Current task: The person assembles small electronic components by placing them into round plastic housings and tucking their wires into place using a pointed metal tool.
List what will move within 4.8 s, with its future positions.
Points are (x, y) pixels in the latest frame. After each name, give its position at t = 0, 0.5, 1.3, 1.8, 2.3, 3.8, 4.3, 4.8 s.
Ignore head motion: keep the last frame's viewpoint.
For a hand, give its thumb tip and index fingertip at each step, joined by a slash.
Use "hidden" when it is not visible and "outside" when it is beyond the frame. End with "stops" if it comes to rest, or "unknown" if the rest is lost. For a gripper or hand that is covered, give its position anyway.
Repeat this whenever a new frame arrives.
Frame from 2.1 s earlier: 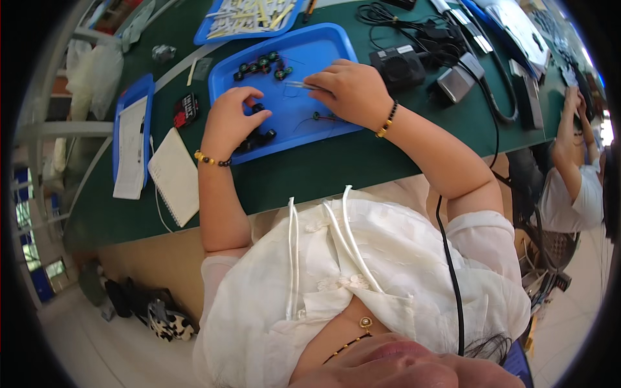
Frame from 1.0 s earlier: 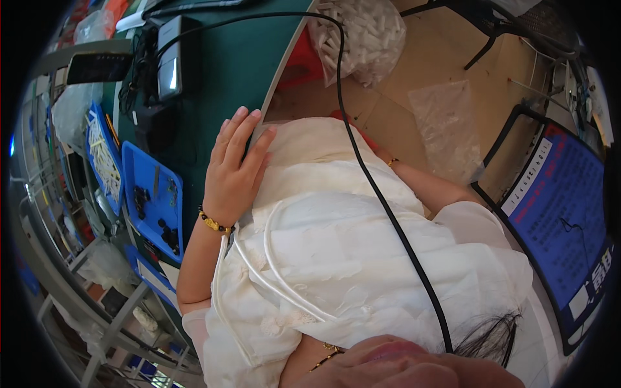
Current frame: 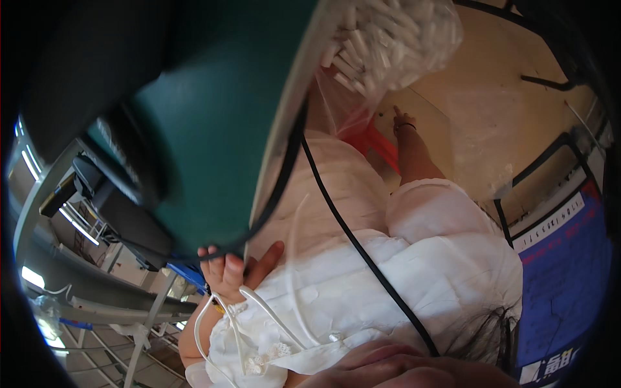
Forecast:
metal tweezers: (171, 276) (171, 276) (171, 276) (171, 276) (171, 276) (151, 288) (157, 304) (159, 293)
left hand: (270, 243)/(274, 240) (251, 294)/(231, 288) (268, 247)/(269, 238) (271, 261)/(272, 251) (184, 305)/(181, 310) (166, 261)/(163, 261) (172, 285)/(166, 280) (171, 288)/(161, 276)
right hand: (400, 129)/(398, 118) (361, 117)/(362, 109) (366, 111)/(368, 107) (468, 82)/(455, 69) (161, 366)/(162, 340) (156, 275)/(153, 272) (164, 291)/(155, 289) (165, 284)/(161, 276)

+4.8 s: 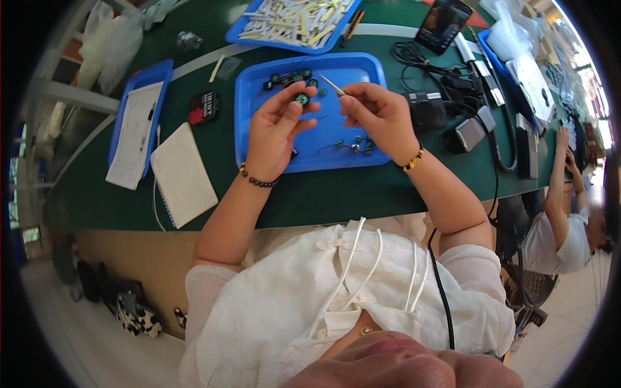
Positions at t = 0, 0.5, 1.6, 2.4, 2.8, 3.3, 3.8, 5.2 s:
metal tweezers: (342, 92) (332, 114) (332, 113) (334, 118) (333, 121) (332, 123) (336, 125) (335, 110)
round black plastic housing: (302, 100) (303, 98) (296, 96) (308, 106) (309, 114) (308, 120) (310, 122) (308, 106)
left hand: (295, 103)/(303, 85) (300, 106)/(304, 83) (286, 94)/(302, 86) (307, 106)/(314, 95) (298, 115)/(315, 104) (300, 119)/(313, 113) (299, 123)/(315, 116) (312, 111)/(315, 100)
right hand: (342, 103)/(341, 94) (335, 124)/(339, 118) (337, 121)/(340, 117) (338, 122)/(340, 118) (338, 125)/(339, 122) (338, 129)/(337, 126) (338, 129)/(339, 127) (344, 114)/(341, 105)

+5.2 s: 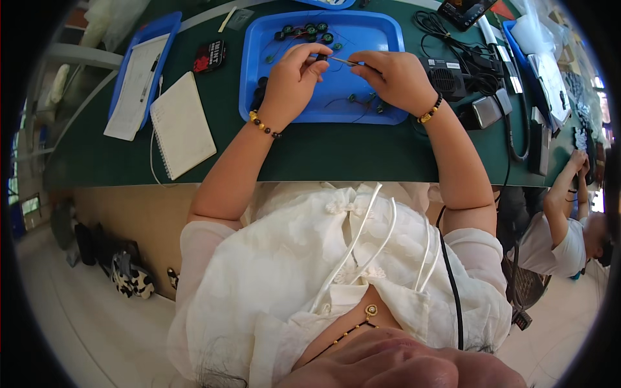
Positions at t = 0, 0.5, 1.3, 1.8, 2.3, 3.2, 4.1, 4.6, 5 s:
metal tweezers: (349, 63) (375, 49) (368, 62) (347, 61) (343, 65) (350, 60) stops
round black plastic housing: (320, 58) (328, 57) (339, 67) (314, 49) (305, 50) (316, 52) stops
left hand: (324, 64)/(328, 54) (322, 61)/(332, 46) (339, 73)/(344, 60) (308, 52)/(314, 40) (302, 55)/(307, 41) (316, 61)/(316, 38) (320, 65)/(318, 39) (324, 68)/(322, 48) (324, 63)/(325, 42)
right hand: (358, 70)/(355, 61) (355, 62)/(359, 41) (349, 71)/(354, 67) (348, 67)/(347, 57) (345, 71)/(345, 63) (354, 66)/(346, 64) (356, 68)/(351, 54) stops

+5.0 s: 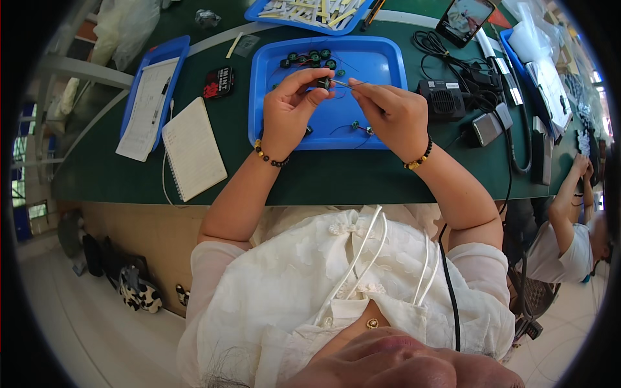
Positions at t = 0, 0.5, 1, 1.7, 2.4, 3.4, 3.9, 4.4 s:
round black plastic housing: (323, 83) (322, 83) (322, 83) (323, 84) (324, 88) (312, 83) (266, 73) (273, 78)

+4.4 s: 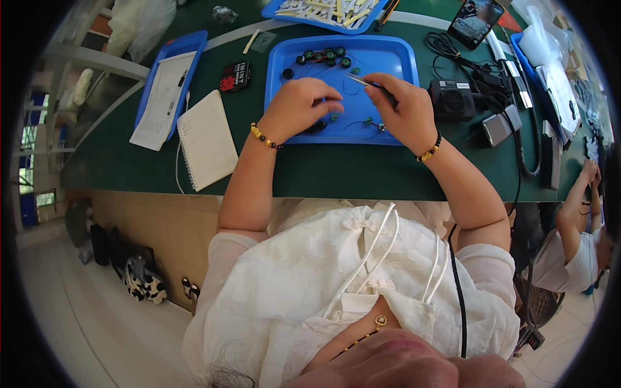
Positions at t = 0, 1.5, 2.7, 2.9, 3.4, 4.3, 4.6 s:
metal tweezers: (371, 84) (395, 66) (382, 71) (380, 71) (377, 70) (374, 78) (373, 76)
round black plastic housing: hidden hidden hidden hidden (331, 52) (345, 67) (345, 67)
small green circuit board: (334, 117) (282, 51) hidden hidden hidden hidden hidden
left hand: (337, 108)/(337, 99) (290, 55)/(279, 50) (342, 68)/(346, 61) (342, 74)/(346, 64) (333, 58)/(328, 52) (342, 70)/(348, 57) (338, 69)/(346, 56)
right hand: (368, 90)/(366, 81) (390, 73)/(389, 61) (381, 76)/(379, 65) (379, 78)/(377, 67) (377, 78)/(377, 64) (375, 84)/(369, 73) (375, 85)/(367, 72)

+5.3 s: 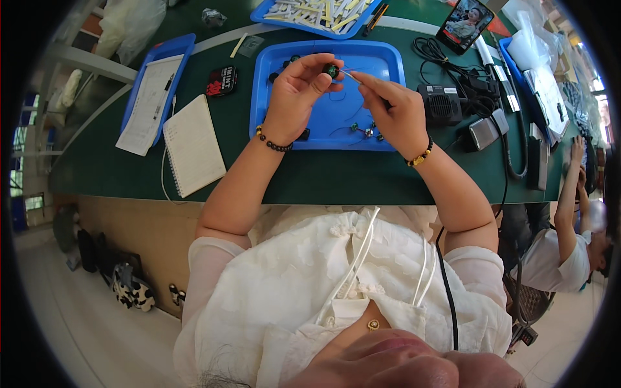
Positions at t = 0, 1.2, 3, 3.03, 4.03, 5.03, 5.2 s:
metal tweezers: (359, 81) (356, 89) (358, 88) (358, 88) (362, 79) (342, 113) (335, 123)
green circuit board with wires: (332, 71) (332, 77) (337, 81) (337, 81) (340, 71) (385, 95) (371, 95)
left hand: (327, 76)/(332, 58) (325, 75)/(341, 68) (338, 89)/(340, 73) (338, 89)/(340, 74) (330, 77)/(335, 70) (290, 91)/(281, 84) (291, 86)/(282, 81)
right hand: (362, 92)/(353, 76) (356, 94)/(349, 87) (360, 95)/(353, 86) (360, 95)/(354, 87) (363, 88)/(360, 80) (345, 117)/(339, 105) (343, 127)/(338, 117)

